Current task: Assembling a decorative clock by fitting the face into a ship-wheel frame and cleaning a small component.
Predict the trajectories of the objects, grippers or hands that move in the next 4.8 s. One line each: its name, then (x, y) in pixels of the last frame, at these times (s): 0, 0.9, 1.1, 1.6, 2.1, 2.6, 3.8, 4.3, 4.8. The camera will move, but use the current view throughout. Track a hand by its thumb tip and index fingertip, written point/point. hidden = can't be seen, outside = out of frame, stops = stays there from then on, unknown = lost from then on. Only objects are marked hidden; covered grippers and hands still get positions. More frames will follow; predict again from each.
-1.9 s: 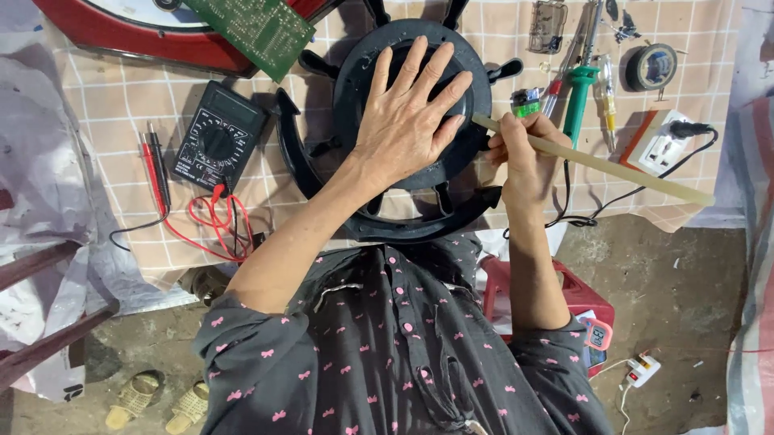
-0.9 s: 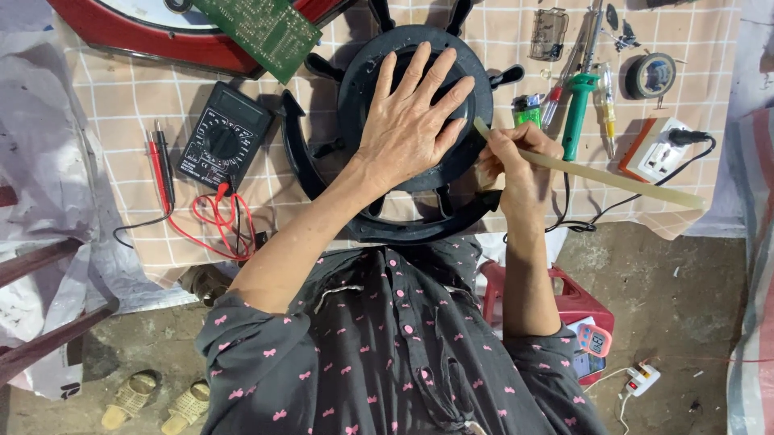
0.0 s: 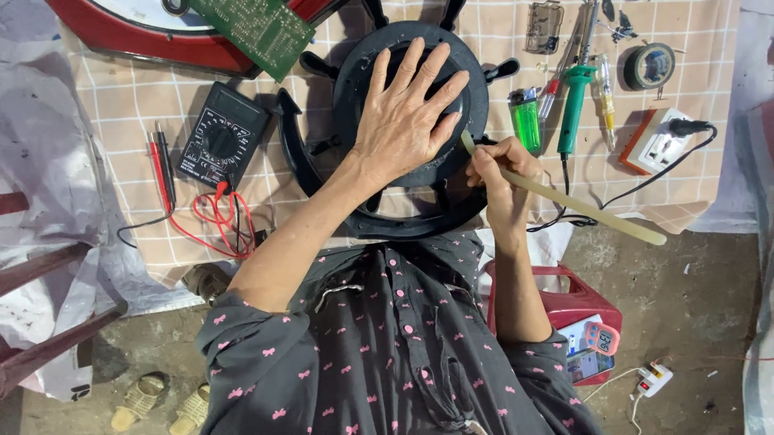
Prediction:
ship-wheel clock with anchor frame: (409, 104) (409, 105) (409, 104) (410, 103) (412, 100) (410, 101) (413, 102) (427, 101) (432, 102)
long yellowish glue stick: (561, 199) (497, 218) (526, 219) (556, 209) (559, 204) (529, 198) (519, 262) (536, 246) (529, 236)
left hand: (456, 111)/(464, 73) (455, 111)/(463, 73) (457, 111)/(463, 73) (456, 111)/(464, 73) (459, 112)/(469, 74) (458, 120)/(472, 84) (335, 186)/(318, 154) (343, 184)/(336, 163) (352, 199)/(345, 181)
right hand: (481, 150)/(478, 160) (463, 143)/(470, 142) (473, 148)/(475, 148) (486, 145)/(482, 163) (510, 153)/(505, 171) (486, 166)/(489, 188) (512, 199)/(512, 187) (524, 180)/(535, 176) (541, 183)/(548, 173)

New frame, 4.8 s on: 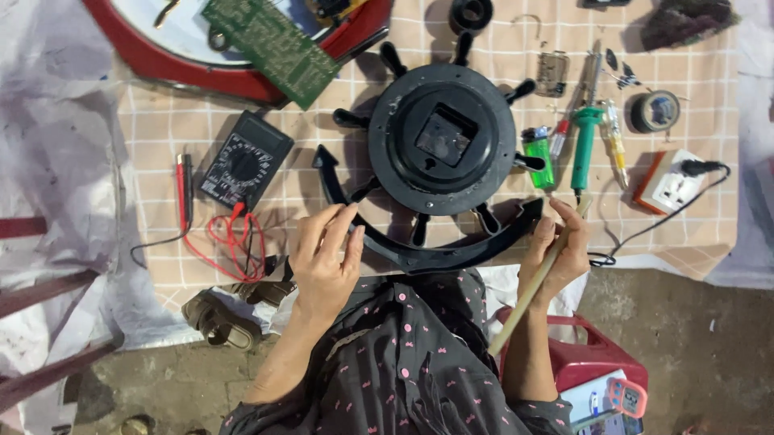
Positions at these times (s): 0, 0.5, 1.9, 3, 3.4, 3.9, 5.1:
long yellowish glue stick: (539, 277) (512, 250) (615, 161) stops
left hand: (361, 225)/(355, 207) (499, 300)/(488, 296) (332, 192)/(293, 162) (480, 230)/(464, 154) (453, 185)/(465, 155) (456, 185)/(464, 158) (391, 205)/(378, 157)
right hand: (549, 217)/(556, 208) (531, 210)/(571, 182) (557, 211)/(564, 198) (517, 239)/(530, 216) (521, 242)/(535, 227) (540, 261)/(529, 238) (587, 260)/(567, 231)

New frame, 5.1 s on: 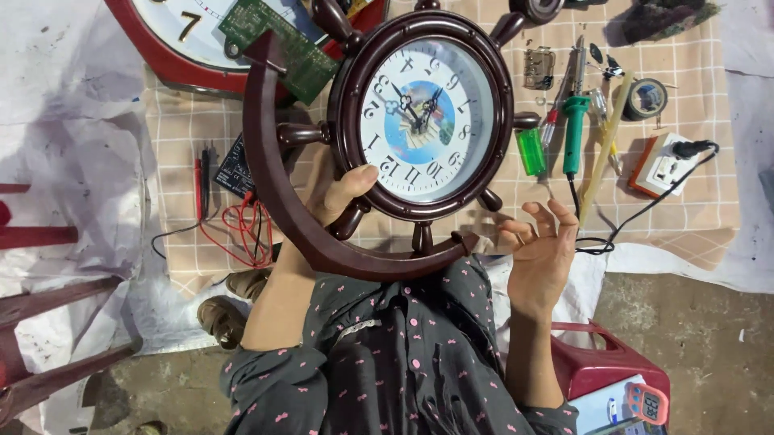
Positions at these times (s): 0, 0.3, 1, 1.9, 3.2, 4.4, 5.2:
ship-wheel clock with anchor frame: (420, 117) (413, 136) (429, 146) (419, 139) (410, 134) (399, 123) (385, 46)
left hand: (378, 169)/(367, 129) (374, 175)/(383, 143) (382, 187)/(392, 157) (380, 188)/(382, 159) (374, 173)/(377, 149) (357, 176)/(368, 142) (341, 89)/(345, 51)
right hand: (575, 232)/(556, 208) (554, 207)/(517, 171) (496, 201)/(497, 191) (395, 286)/(391, 283) (374, 258)/(377, 258) (573, 186)/(575, 180) (578, 167)/(581, 161)

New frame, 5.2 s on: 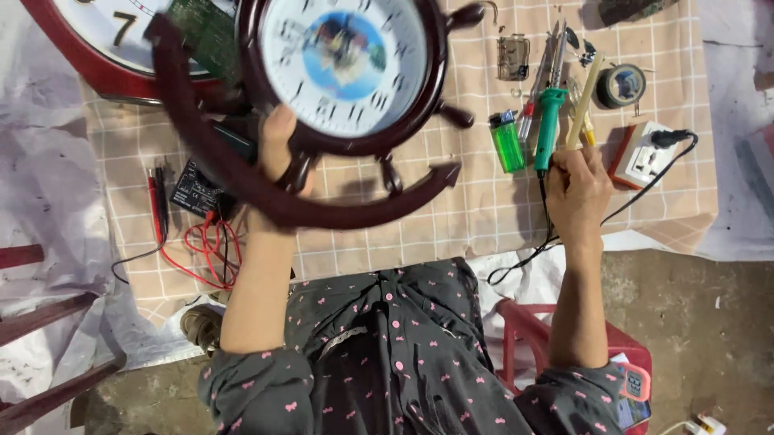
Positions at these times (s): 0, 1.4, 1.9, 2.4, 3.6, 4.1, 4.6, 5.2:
ship-wheel clock with anchor frame: (341, 56) outside outside outside outside outside outside outside
left hand: (295, 108)/(297, 64) outside outside outside outside outside outside outside

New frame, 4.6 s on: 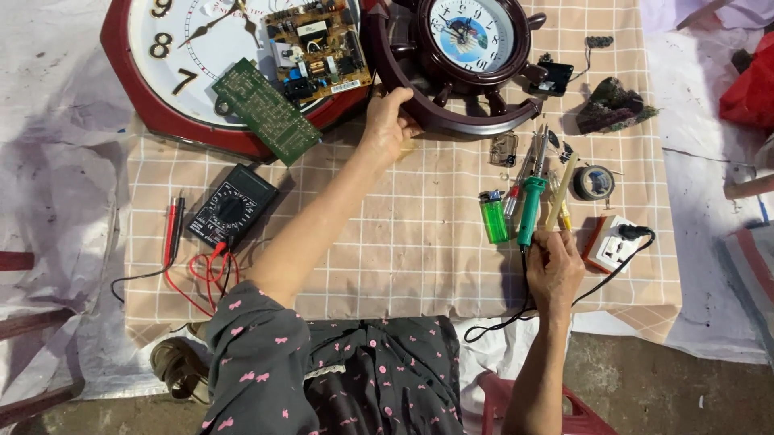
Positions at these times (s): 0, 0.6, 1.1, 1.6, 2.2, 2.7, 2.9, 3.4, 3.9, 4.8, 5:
left hand: (417, 80)/(385, 82) (421, 69)/(396, 64) (420, 68)/(384, 65) (397, 78)/(374, 73) (158, 78)/(82, 76) (154, 88)/(130, 84) (153, 92)/(130, 87) (141, 85)/(122, 86) (337, 31)/(326, 20) (472, 83)/(464, 47) (485, 78)/(490, 51)

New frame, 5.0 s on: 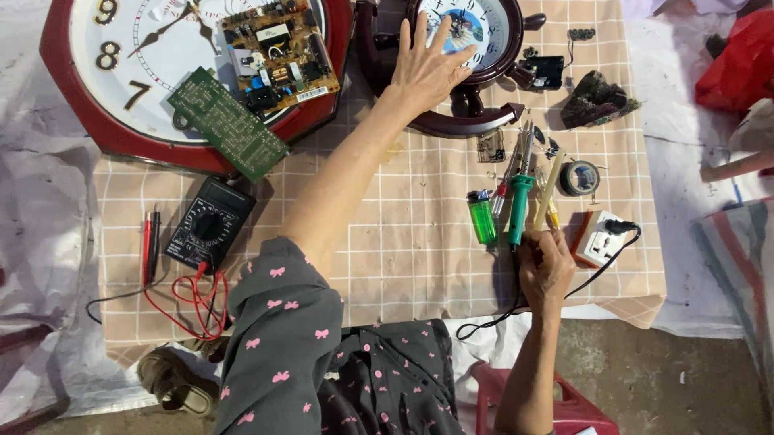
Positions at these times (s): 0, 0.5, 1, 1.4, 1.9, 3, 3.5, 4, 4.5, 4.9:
left hand: (469, 70)/(474, 42) (474, 77)/(477, 47) (427, 178)/(432, 162) (366, 274)/(373, 253) (332, 291)/(334, 278) (337, 278)/(335, 262) (334, 276)/(332, 259) (328, 279)/(331, 259) (330, 302)/(327, 284) (330, 309)/(325, 291)
right hand: (530, 245)/(527, 238) (529, 246)/(527, 238) (530, 243)/(530, 238) (534, 237)/(532, 237) (551, 235)/(541, 236) (547, 240)/(533, 260) (539, 248)/(531, 268) (549, 262)/(544, 283) (559, 259)/(550, 266) (571, 246)/(560, 260)

